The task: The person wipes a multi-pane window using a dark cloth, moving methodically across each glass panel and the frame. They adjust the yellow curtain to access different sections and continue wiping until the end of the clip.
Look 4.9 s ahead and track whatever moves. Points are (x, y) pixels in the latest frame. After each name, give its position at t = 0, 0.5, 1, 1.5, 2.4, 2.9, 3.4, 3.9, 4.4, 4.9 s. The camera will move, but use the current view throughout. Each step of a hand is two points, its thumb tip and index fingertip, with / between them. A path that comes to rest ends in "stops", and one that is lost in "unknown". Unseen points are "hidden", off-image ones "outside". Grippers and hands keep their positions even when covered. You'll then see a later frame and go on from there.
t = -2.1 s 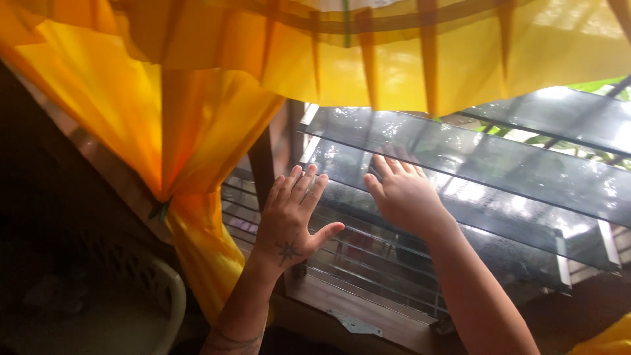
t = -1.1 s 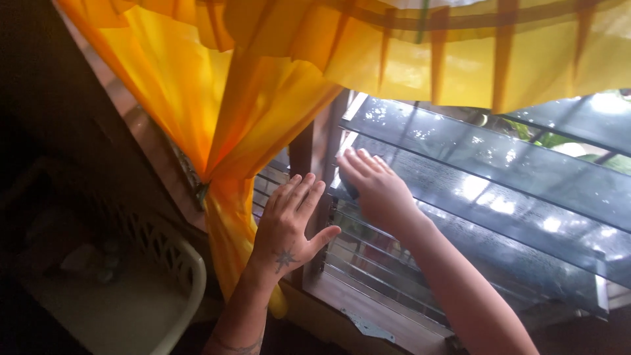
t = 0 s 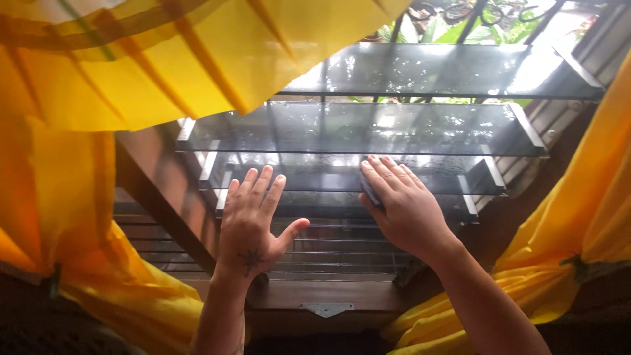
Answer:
dark cloth: (372, 187) (440, 194) (488, 212) (427, 144) (445, 123) (385, 138) (448, 128) (343, 134) (464, 139) (374, 152)
left hand: (309, 224)/(282, 178) (317, 221)/(293, 178) (321, 220)/(302, 185) (327, 213)/(308, 178) (337, 186)/(314, 134) stops
right hand: (360, 199)/(362, 166) (430, 199)/(435, 169) (503, 196)/(505, 194) (414, 162)/(418, 126) (432, 129)/(427, 119) (369, 158)/(362, 126) (441, 143)/(437, 121) (336, 153)/(328, 122) (456, 143)/(456, 112) (371, 140)/(364, 129)

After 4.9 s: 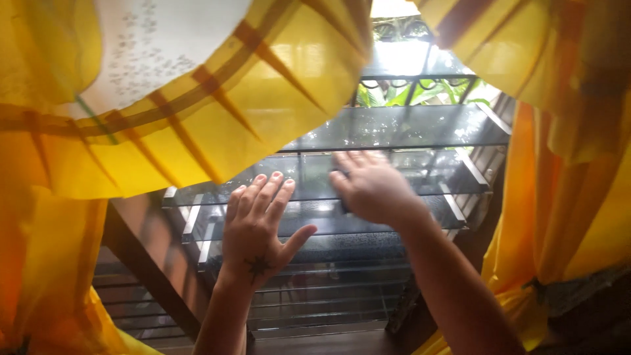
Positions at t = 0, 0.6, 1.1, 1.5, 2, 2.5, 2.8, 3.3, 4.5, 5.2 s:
dark cloth: (346, 197) (408, 185) (355, 197) (267, 200) (182, 211) (178, 201) (191, 217) (274, 290) outside outside
left hand: (315, 230)/(292, 185) (316, 230)/(293, 185) (290, 229)/(261, 188) (238, 250)/(198, 212) (210, 280)/(168, 244) (212, 278)/(171, 243) (223, 277)/(183, 239) (254, 300)/(225, 266) outside/(290, 332) outside/(296, 348)
right hand: (342, 186)/(335, 177) (418, 182)/(413, 164) (357, 196)/(351, 179) (254, 195)/(263, 175) (156, 193)/(206, 208) (177, 213)/(174, 183) (217, 218)/(180, 205) (298, 286)/(265, 278) outside/(359, 326) outside/(370, 333)

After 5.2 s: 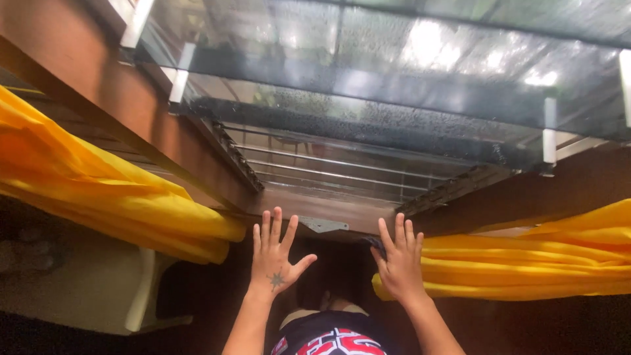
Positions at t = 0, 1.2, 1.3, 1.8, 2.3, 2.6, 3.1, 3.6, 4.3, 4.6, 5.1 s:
dark cloth: (376, 245) (348, 232) (349, 229) (413, 208) (424, 206) (420, 211) (411, 225) (399, 233) (389, 234) (401, 231) (423, 217)
set of glass louver slats: (340, 166) (340, 166) (340, 166) (340, 166) (340, 166) (340, 166) (332, 158) (343, 160) (329, 144) (327, 127) (332, 116)
metal louver lever: hidden hidden hidden hidden hidden hidden (424, 217) (422, 221) (419, 215) (439, 214) (446, 209)
left hand: (316, 257)/(294, 217) (295, 242)/(290, 205) (293, 240)/(288, 204) (290, 231)/(289, 198) (294, 226)/(289, 195) (293, 223)/(287, 199) (302, 220)/(298, 201) (315, 228)/(313, 206) (311, 228)/(308, 204) (308, 229)/(303, 201) (303, 233)/(298, 200)
right hand: (373, 249)/(380, 220) (344, 236)/(360, 216) (348, 231)/(365, 213) (408, 211)/(428, 200) (423, 206)/(436, 199) (420, 211)/(432, 206) (411, 226)/(424, 219) (398, 234)/(417, 226) (388, 235)/(411, 225) (398, 233)/(428, 223) (420, 219)/(439, 211)

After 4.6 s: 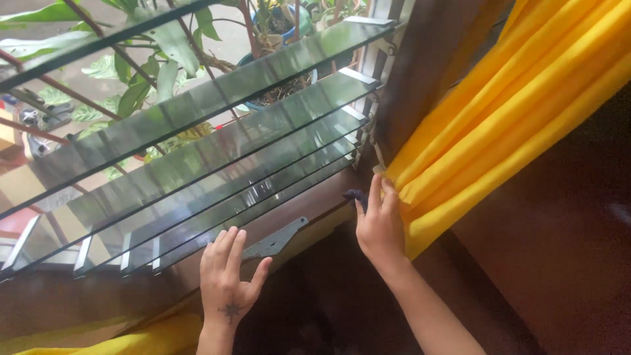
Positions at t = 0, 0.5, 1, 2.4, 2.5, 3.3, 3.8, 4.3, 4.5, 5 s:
dark cloth: (358, 199) (368, 173) (383, 178) (316, 207) (315, 205) (377, 146) (333, 148) (230, 199) (234, 198) (327, 151)
set of glass louver slats: (222, 148) (216, 130) (217, 109) (232, 54) stops
left hand: (268, 259)/(244, 235) (260, 267)/(232, 238) (269, 269)/(240, 241) (252, 260)/(185, 224) (251, 257)/(185, 221) (252, 254)/(206, 228) (259, 251)/(212, 226) (258, 248)/(205, 225) (257, 247)/(201, 225) (252, 254)/(199, 232)
right hand: (356, 203)/(375, 176) (365, 177)/(379, 158) (387, 180)/(395, 158) (322, 200)/(314, 160) (321, 198)/(313, 156) (373, 145)/(372, 138) (320, 168)/(318, 139) (224, 225)/(212, 195) (248, 221)/(237, 213) (333, 174)/(317, 142)

